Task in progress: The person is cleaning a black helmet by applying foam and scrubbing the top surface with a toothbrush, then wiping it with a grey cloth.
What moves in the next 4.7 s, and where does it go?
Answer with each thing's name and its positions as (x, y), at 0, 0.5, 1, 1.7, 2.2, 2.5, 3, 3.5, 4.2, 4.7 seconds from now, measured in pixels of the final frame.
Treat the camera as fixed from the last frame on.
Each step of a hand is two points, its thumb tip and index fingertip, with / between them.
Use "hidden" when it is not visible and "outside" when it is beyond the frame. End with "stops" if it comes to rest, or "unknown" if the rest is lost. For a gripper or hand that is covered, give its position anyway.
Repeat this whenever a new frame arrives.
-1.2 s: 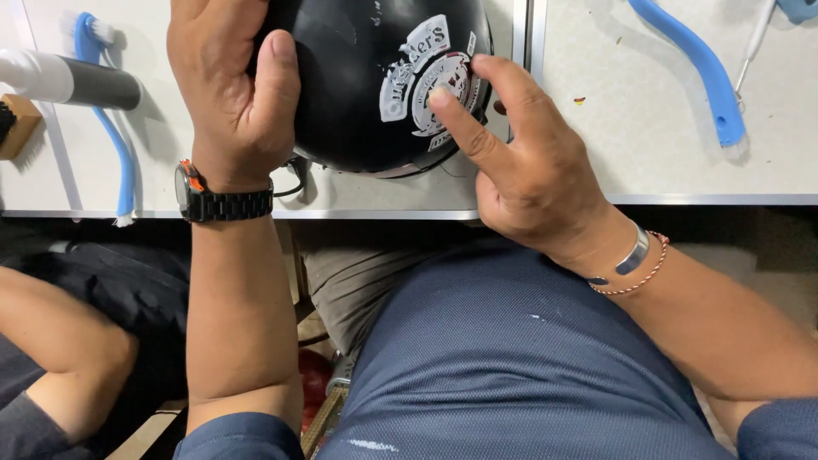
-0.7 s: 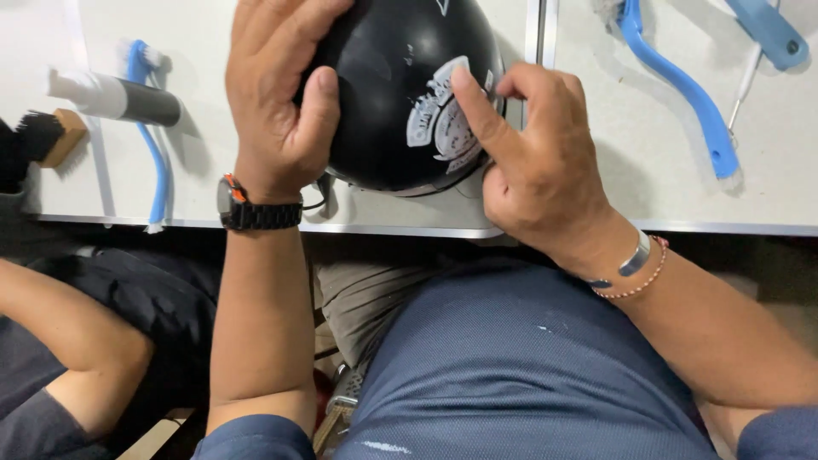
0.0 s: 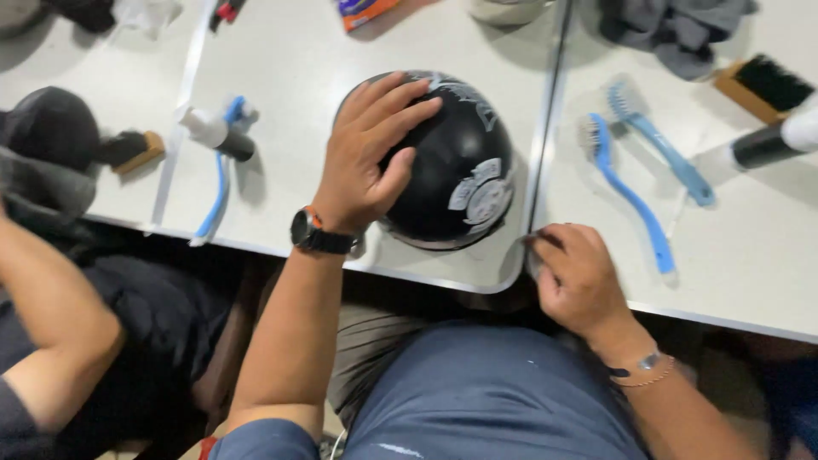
bright blue curved toothbrush: (631, 198) (631, 198) (631, 198) (631, 198) (612, 180) (633, 158) stops
thin white pick with metal tips: (679, 208) (679, 208) (705, 192) (728, 187) stops
red and black wire brushes: (227, 10) (227, 10) (227, 10) (227, 10) (227, 10) (227, 10) (227, 10) outside outside outside
left hand: (413, 151)/(440, 107) (411, 149)/(433, 102) (410, 147)/(431, 101) (405, 148)/(427, 104) (404, 154)/(430, 108) (406, 152)/(431, 106) (386, 98)/(402, 62) outside (219, 2)/outside (239, 13)/outside
right hand: (557, 255)/(538, 235) (639, 232)/(631, 212) (707, 218)/(721, 203) (744, 225)/(736, 214) (613, 227)/(615, 198) (621, 218)/(600, 198) (561, 234)/(543, 216) (566, 245)/(548, 220) stops

